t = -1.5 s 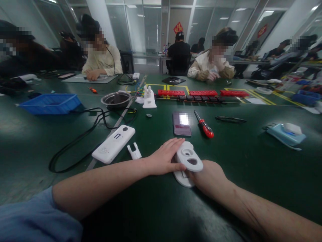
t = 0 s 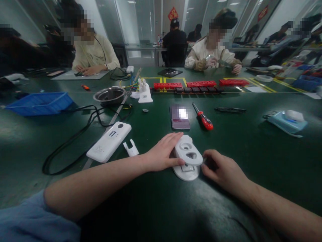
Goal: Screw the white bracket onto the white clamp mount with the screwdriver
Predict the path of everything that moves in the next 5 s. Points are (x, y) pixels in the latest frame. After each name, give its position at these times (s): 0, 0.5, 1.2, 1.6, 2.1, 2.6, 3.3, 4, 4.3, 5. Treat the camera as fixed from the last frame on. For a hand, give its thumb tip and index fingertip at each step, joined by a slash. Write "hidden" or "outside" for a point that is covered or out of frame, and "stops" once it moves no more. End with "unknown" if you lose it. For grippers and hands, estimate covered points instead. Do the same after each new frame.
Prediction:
white forked bracket: (131, 149) (131, 149) (131, 149) (131, 149) (131, 149) (131, 149) (131, 149) (131, 150) (139, 126) (187, 133)
white clamp mount: (187, 158) (189, 156) (189, 156) (188, 156) (188, 157) (188, 156) (187, 158) (179, 167) (177, 161) (186, 157)
left hand: (187, 165)/(185, 134) (187, 164)/(186, 135) (187, 164)/(187, 136) (187, 163)/(186, 136) (187, 164)/(186, 136) (187, 164)/(186, 136) (180, 156)/(189, 142) (175, 158)/(181, 143) (179, 160)/(185, 144) (185, 165)/(188, 136)
right hand: (202, 163)/(201, 157) (209, 136)/(207, 138) (214, 140)/(211, 137) (214, 138)/(214, 138) (214, 139)/(211, 136) (212, 136)/(213, 138) (213, 145)/(217, 141) (119, 146)/(132, 144) (134, 136)/(137, 132) (179, 125)/(184, 125)

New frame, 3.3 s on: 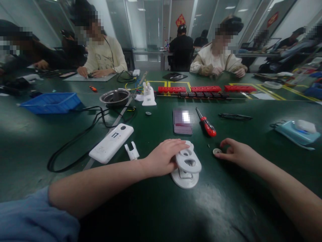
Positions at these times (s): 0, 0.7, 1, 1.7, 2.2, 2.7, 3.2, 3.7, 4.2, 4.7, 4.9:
white forked bracket: (132, 151) (131, 153) (139, 129) (188, 138) (183, 139) (183, 143) (181, 140) (185, 144) (174, 130) stops
white clamp mount: (187, 165) (181, 172) (180, 167) (185, 166) (185, 166) (184, 167) (184, 166) (183, 167) (182, 149) (183, 148) (186, 156)
round metal washer: (217, 153) hidden hidden hidden (220, 150) (220, 150) (220, 150) (216, 151) (219, 127) (187, 136) (178, 142)
left hand: (180, 162)/(190, 148) (175, 164)/(182, 149) (179, 166)/(186, 150) (184, 173)/(189, 142) (185, 174)/(189, 145) (184, 176)/(189, 146) (184, 175)/(188, 144) (178, 164)/(182, 146) (179, 141)/(180, 148) (180, 144)/(182, 145) (182, 151)/(181, 149)
right hand: (215, 152)/(220, 148) (120, 149)/(133, 147) (135, 140)/(139, 136) (180, 131)/(186, 131) (175, 138)/(175, 134) (178, 135)/(174, 139) (175, 137)/(173, 140) (217, 152)/(221, 149) (217, 129)/(201, 128) (190, 138)/(190, 137) (184, 140)/(183, 142)

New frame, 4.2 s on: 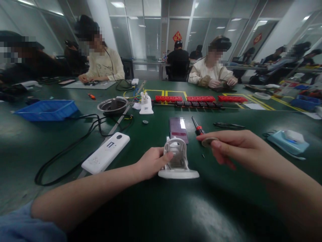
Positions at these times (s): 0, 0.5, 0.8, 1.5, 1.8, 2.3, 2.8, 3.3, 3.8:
white clamp mount: (178, 161) (178, 159) (181, 168) (179, 172) (178, 169) (180, 171) (177, 170) stops
round metal washer: (210, 142) (181, 148) (173, 154) (175, 160) (175, 159) (176, 159) (175, 156) (174, 154) (173, 152)
small dark screw: (203, 155) (203, 155) (203, 155) (203, 155) (201, 153) (196, 149) hidden hidden hidden
left hand: (174, 152)/(176, 159) (175, 156)/(177, 156) (177, 162)/(177, 160) (172, 160)/(174, 166) (171, 158)/(173, 165) (172, 159)/(173, 165) (169, 158)/(170, 165) (169, 158)/(170, 164) (175, 165)/(179, 156)
right hand: (209, 143)/(195, 141) (185, 150)/(185, 149) (179, 152)/(178, 154) (196, 141)/(193, 132) (201, 152)/(209, 157) (194, 150)/(196, 153) (174, 156)/(175, 161) (175, 155)/(176, 158) (174, 154)/(168, 138)

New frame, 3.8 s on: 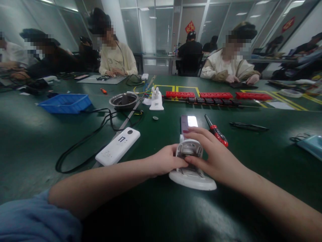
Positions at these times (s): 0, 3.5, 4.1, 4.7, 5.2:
white forked bracket: (182, 138) (174, 140) (162, 136) (161, 133) (161, 133)
white clamp mount: (191, 169) (193, 154) (181, 141) (182, 138) (181, 138)
red and black screwdriver: (217, 132) hidden (248, 158) (256, 159) (249, 157)
left hand: (190, 166)/(193, 156) (188, 161)/(190, 149) (181, 142)/(180, 135) (181, 143)/(178, 133) (180, 140)/(178, 132)

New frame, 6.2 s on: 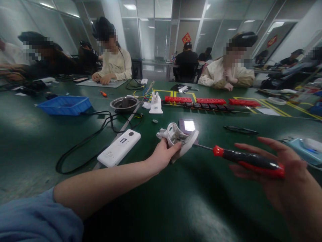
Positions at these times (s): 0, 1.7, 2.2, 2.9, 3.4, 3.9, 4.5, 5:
white forked bracket: (162, 134) hidden hidden (180, 137) (195, 152) (197, 152) (274, 167) (321, 160)
white clamp mount: (181, 139) (182, 148) (182, 146) (197, 163) (195, 178) (195, 181) (255, 185) (292, 179)
red and black screwdriver: (241, 158) hidden hidden (219, 136) (208, 133) (210, 135) stops
left hand: (180, 142)/(178, 135) (176, 139)/(182, 146) (174, 138)/(181, 144) (191, 161)/(191, 149) (187, 176)/(198, 159) (188, 182)/(193, 153) (188, 166)/(190, 149) (187, 162)/(191, 157)

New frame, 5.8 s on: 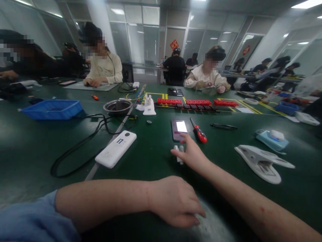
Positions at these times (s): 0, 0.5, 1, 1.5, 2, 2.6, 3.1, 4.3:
white forked bracket: (179, 153) (145, 156) stops
white clamp mount: (262, 163) (231, 162) (207, 162) (187, 161) (185, 160) (184, 159) (184, 159) (186, 161)
left hand: (199, 225)/(205, 216) (192, 205)/(198, 195) (195, 197)/(203, 174) (187, 170)/(182, 138) (181, 164)/(173, 138) (173, 145)/(165, 148) (172, 146)/(165, 152) (183, 159)/(189, 149)

